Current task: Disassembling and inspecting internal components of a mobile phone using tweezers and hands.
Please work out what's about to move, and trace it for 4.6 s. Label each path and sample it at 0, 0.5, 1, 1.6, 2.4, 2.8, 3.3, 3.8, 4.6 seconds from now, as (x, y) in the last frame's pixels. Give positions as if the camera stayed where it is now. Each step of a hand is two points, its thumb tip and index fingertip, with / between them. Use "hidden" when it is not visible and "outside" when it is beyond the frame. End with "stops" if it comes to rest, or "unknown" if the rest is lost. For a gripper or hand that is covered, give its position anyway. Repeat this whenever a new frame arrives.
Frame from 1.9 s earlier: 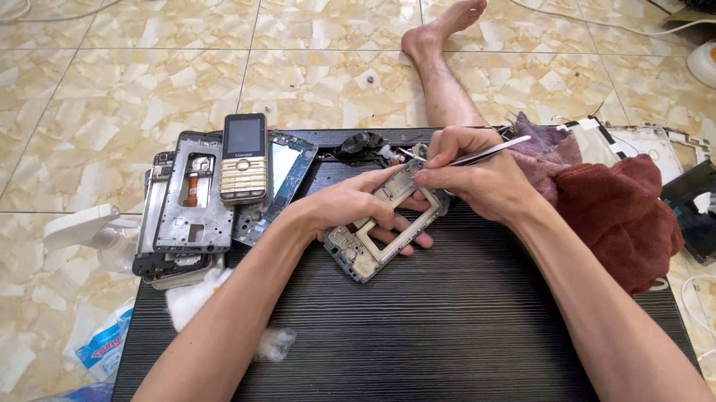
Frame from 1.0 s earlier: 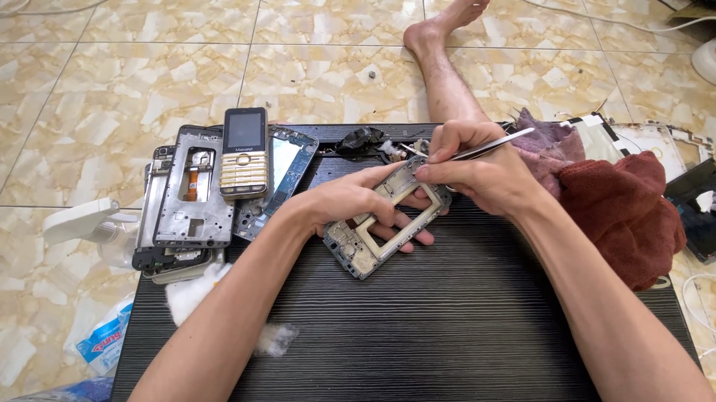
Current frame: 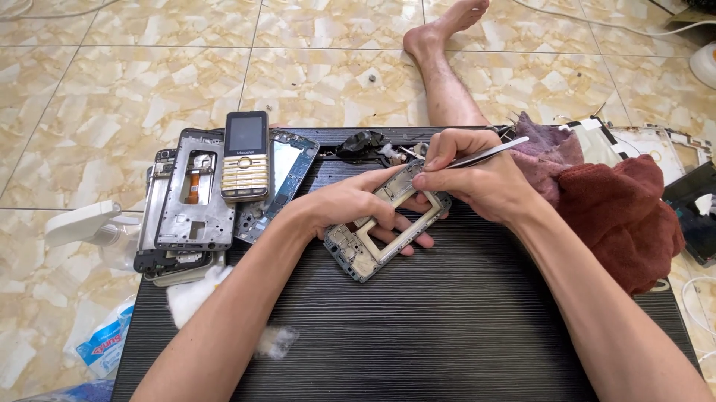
right hand: (414, 181)/(434, 171) (418, 175)/(438, 168) (424, 172)/(442, 164) (425, 173)/(444, 165) (422, 173)/(441, 165) (424, 168)/(442, 159) (430, 164)/(442, 151) (418, 175)/(436, 164) (425, 166)/(442, 157)

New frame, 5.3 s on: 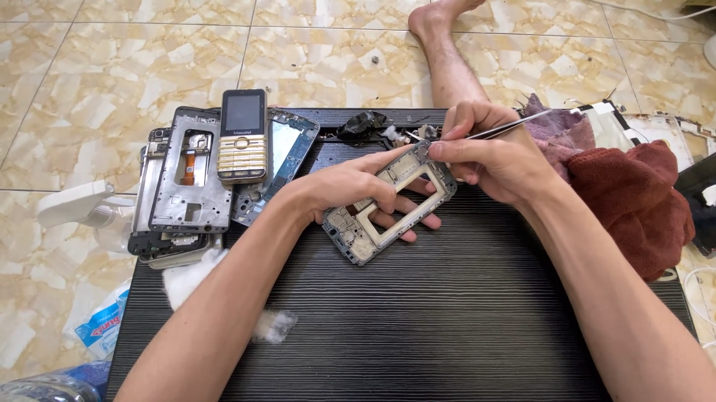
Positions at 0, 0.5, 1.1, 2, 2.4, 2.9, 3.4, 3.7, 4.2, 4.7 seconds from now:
gray phone midframe with beige inner border: (389, 203) (387, 206) (388, 206) (389, 205) (388, 198) (398, 180) (368, 165) (384, 117) (368, 107) (392, 105)
metal tweezers: (496, 131) (491, 133) (491, 134) (486, 137) (493, 124) (499, 116) (484, 114) (475, 113) (460, 111) (480, 114)
left hand: (386, 205)/(425, 144) (387, 206)/(423, 146) (385, 204)/(422, 145) (388, 205)/(419, 144) (387, 205)/(428, 135) (410, 175)/(412, 102) (369, 128)/(331, 116) (374, 123)/(345, 124) (365, 145)/(375, 176) (369, 135)/(357, 137)
right hand: (435, 147)/(454, 136) (420, 158)/(443, 147) (424, 158)/(444, 148) (418, 167)/(437, 156) (451, 117)/(462, 117) (470, 88)/(449, 114) (383, 241)/(395, 202) (431, 143)/(436, 137) (415, 109)/(423, 120) (429, 107)/(441, 119)

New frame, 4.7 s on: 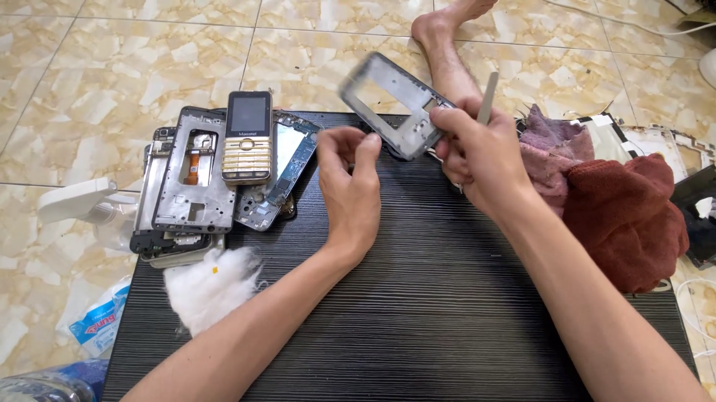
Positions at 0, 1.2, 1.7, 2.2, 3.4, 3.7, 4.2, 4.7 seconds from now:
gray phone midframe with beige inner border: (395, 106) (397, 181) (399, 184) (402, 179) (399, 187) stops
metal tweezers: (482, 117) (487, 149) (478, 159) (476, 158) (479, 159) (476, 160) (472, 170) (475, 161)
left hand: (373, 136)/(360, 137) (405, 180)/(413, 100) (403, 188)/(414, 103) (399, 195)/(414, 104) (393, 200)/(417, 113) stops
right hand: (433, 110)/(444, 121) (445, 154)/(458, 144) (441, 155)/(454, 160) (437, 157)/(456, 164) (436, 159)/(454, 166) (436, 160)/(453, 167) (433, 171)/(450, 176) (434, 156)/(450, 164)

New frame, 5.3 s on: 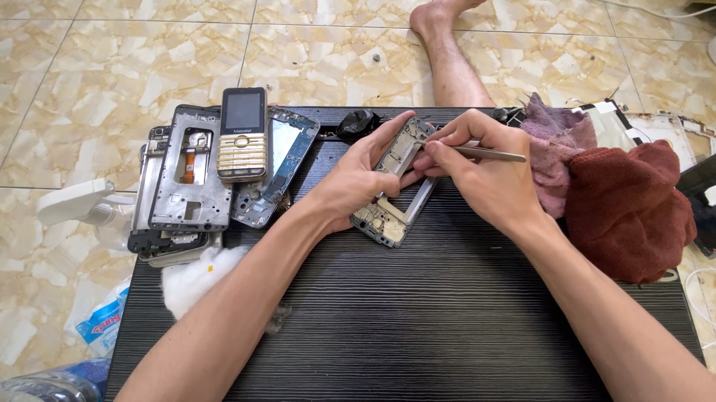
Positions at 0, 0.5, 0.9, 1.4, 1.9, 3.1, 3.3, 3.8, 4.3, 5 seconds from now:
metal tweezers: (471, 151) (484, 145) (475, 154) (476, 158) (475, 158) (475, 158) (481, 152) (482, 154) (482, 157) (480, 161)
left hand: (390, 195)/(411, 112) (384, 185)/(412, 102) (383, 176)/(417, 92) (389, 181)/(421, 100) stops
right hand: (434, 142)/(443, 149) (442, 131)/(454, 139) (434, 136)/(449, 141) (430, 140)/(452, 146) (421, 145)/(444, 151) (423, 143)/(445, 151) (433, 135)/(454, 144) (436, 136)/(457, 146) (433, 139)/(455, 148) (427, 147)/(451, 154)

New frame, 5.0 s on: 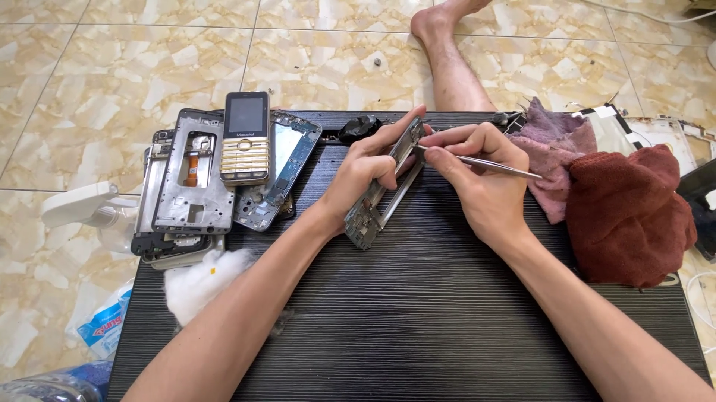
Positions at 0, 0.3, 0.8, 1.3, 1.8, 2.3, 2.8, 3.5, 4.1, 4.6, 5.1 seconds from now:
metal tweezers: (479, 162) (478, 161) (483, 157) (477, 163) (475, 170) (469, 172) (469, 172) (476, 170) (471, 179) (474, 173) (479, 158)
right hand: (426, 148)/(451, 156) (430, 143)/(450, 150) (437, 138)/(455, 148) (428, 144)/(451, 156) (418, 147)/(441, 160) (420, 150)/(441, 161) (423, 148)/(441, 158) (426, 146)/(449, 157) (414, 157)/(439, 167) (419, 151)/(443, 163) (429, 137)/(446, 151)

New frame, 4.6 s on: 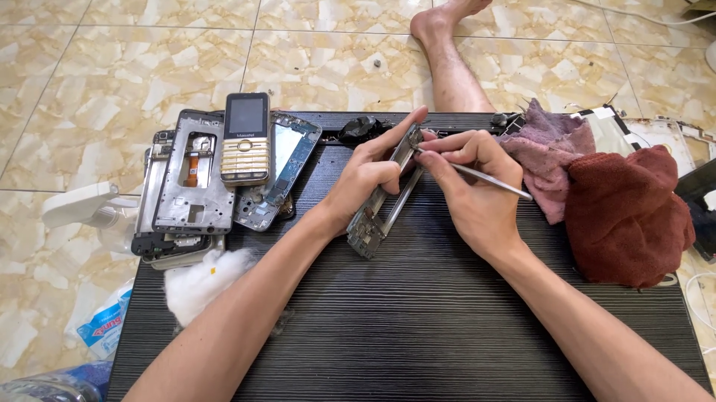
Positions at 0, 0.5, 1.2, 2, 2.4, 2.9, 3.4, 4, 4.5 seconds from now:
metal tweezers: (474, 173) (479, 158) (482, 157) (479, 160) (477, 162) (472, 169) (471, 171) (476, 171) (470, 179)
right hand: (420, 151)/(444, 163) (430, 138)/(447, 151) (430, 139)/(448, 153) (427, 143)/(448, 156) (431, 141)/(448, 153) (421, 146)/(444, 159) (419, 150)/(440, 161) (427, 147)/(447, 160) (419, 155)/(440, 166)

